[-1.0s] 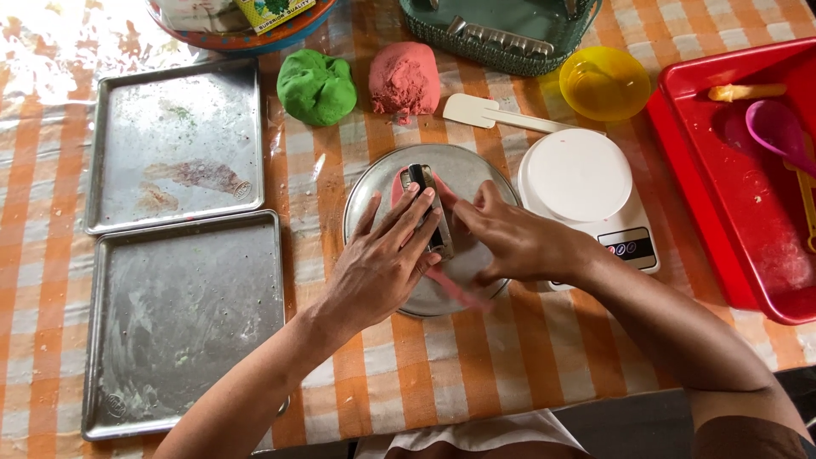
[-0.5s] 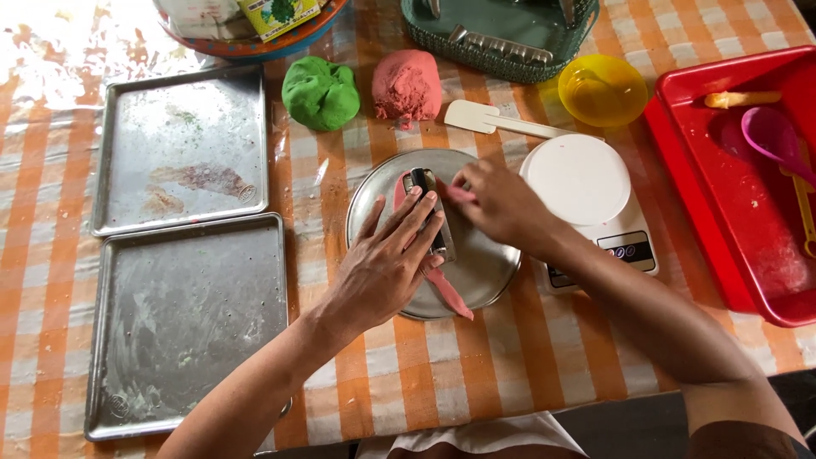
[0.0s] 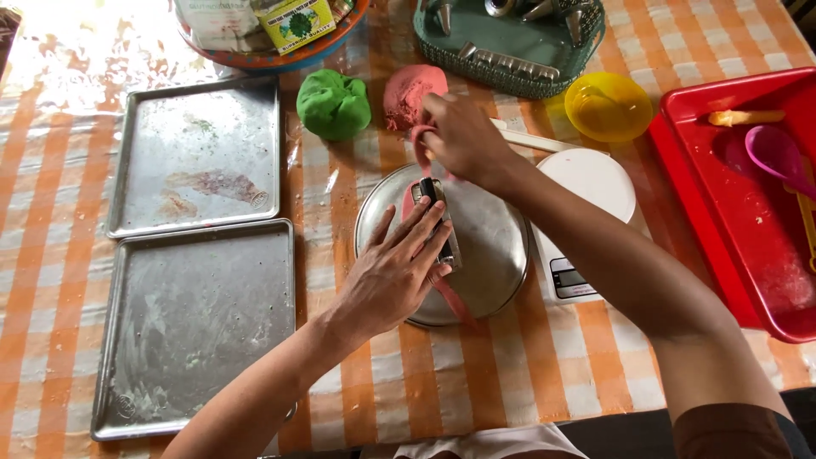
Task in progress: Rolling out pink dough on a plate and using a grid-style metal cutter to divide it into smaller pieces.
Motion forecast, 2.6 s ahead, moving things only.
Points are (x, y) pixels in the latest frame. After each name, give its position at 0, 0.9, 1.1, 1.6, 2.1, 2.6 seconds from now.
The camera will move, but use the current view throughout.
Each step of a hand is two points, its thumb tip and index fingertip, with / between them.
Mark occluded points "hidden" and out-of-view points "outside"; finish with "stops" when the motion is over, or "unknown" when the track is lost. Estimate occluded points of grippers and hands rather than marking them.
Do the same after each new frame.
pink dough strip: (412, 191) (408, 218) (408, 218) (414, 239) (416, 246) (416, 250)
left hand: (450, 266)/(450, 226) (382, 197)/(391, 190) (389, 197)/(397, 168) (376, 218)/(371, 219) (400, 231)/(400, 222) (403, 238)/(396, 236)
right hand: (420, 140)/(425, 134) (407, 184)/(397, 163) (395, 168)/(391, 143) (374, 180)/(372, 157) (371, 184)/(373, 158) (365, 180)/(371, 160)

